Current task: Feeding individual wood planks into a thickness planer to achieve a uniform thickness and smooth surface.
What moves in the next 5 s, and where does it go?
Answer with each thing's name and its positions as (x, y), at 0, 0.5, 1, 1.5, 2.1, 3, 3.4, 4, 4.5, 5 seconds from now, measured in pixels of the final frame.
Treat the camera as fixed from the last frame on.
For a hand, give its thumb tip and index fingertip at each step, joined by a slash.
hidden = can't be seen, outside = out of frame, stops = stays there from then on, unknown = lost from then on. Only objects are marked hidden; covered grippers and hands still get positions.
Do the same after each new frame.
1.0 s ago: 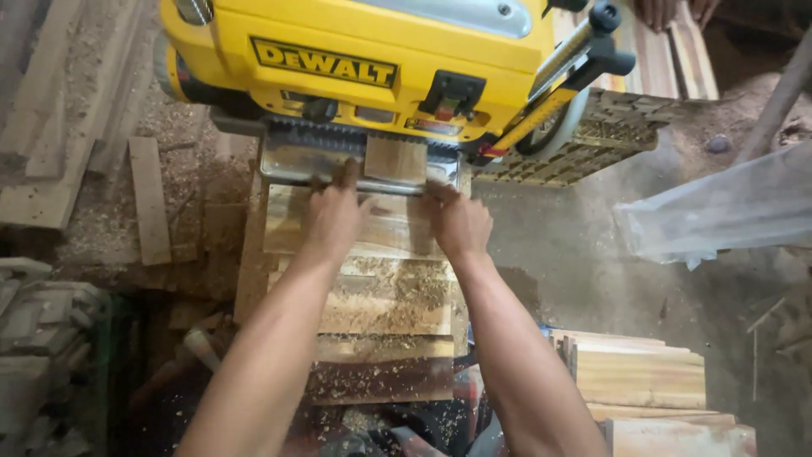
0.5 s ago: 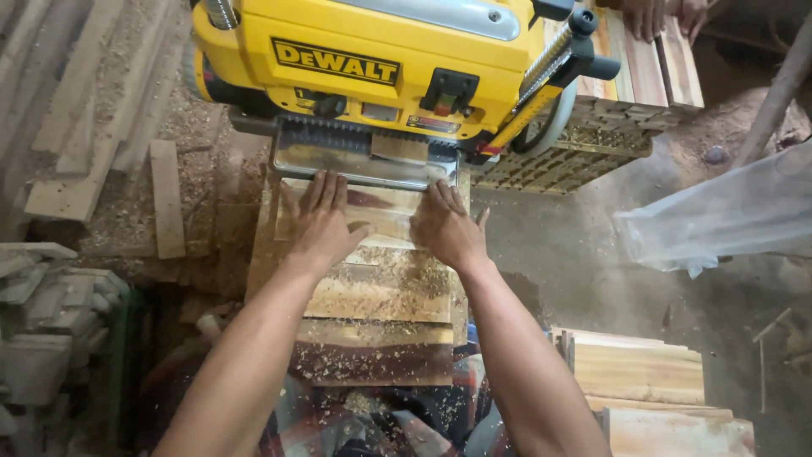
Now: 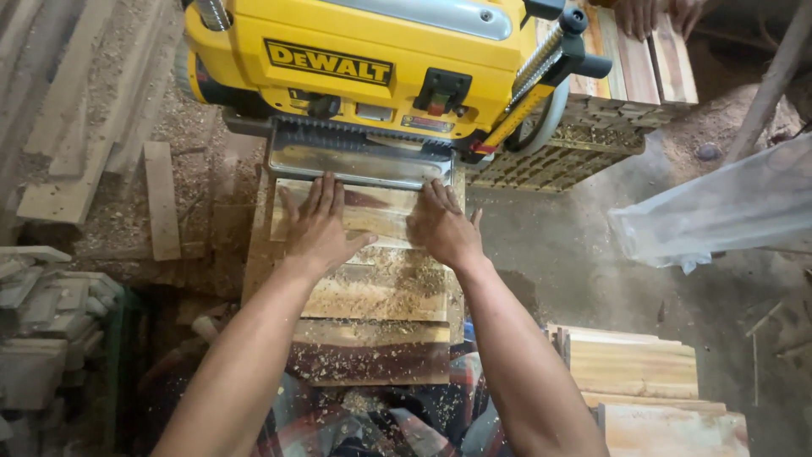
left hand: (374, 236)/(340, 186) (377, 236)/(333, 187) (377, 240)/(341, 181) (376, 237)/(343, 180) (372, 239)/(346, 176) (373, 240)/(344, 179) (375, 238)/(348, 181) (409, 262)/(394, 217) outside outside
right hand: (412, 221)/(422, 183) (409, 224)/(425, 185) (409, 226)/(425, 186) (414, 227)/(425, 186) (410, 225)/(425, 186) (406, 224)/(423, 185) (407, 224)/(424, 185) (476, 297)/(497, 268) outside outside

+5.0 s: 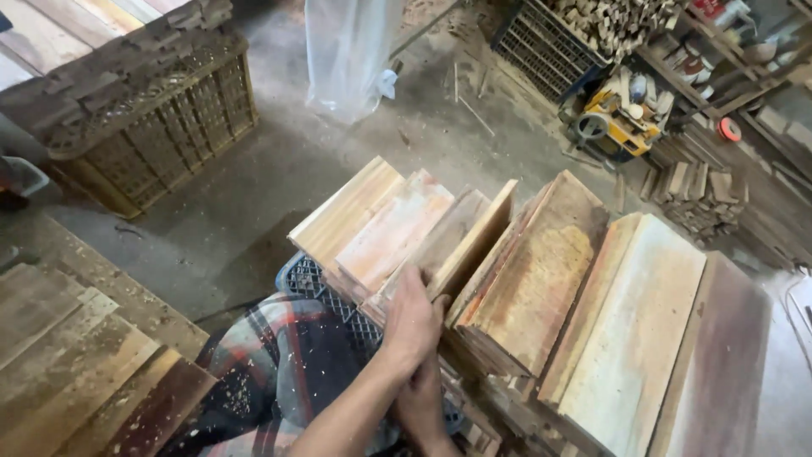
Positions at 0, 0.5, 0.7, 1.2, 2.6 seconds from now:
short pale wood plank: (473, 241) (355, 257) (269, 273) (18, 365) outside
left hand: (444, 297)/(428, 284) (329, 306)/(330, 289) (245, 323)/(245, 310) outside outside
right hand: (395, 359)/(411, 324) (390, 334)/(395, 308) (309, 322)/(297, 300) (106, 407)/(100, 370) outside

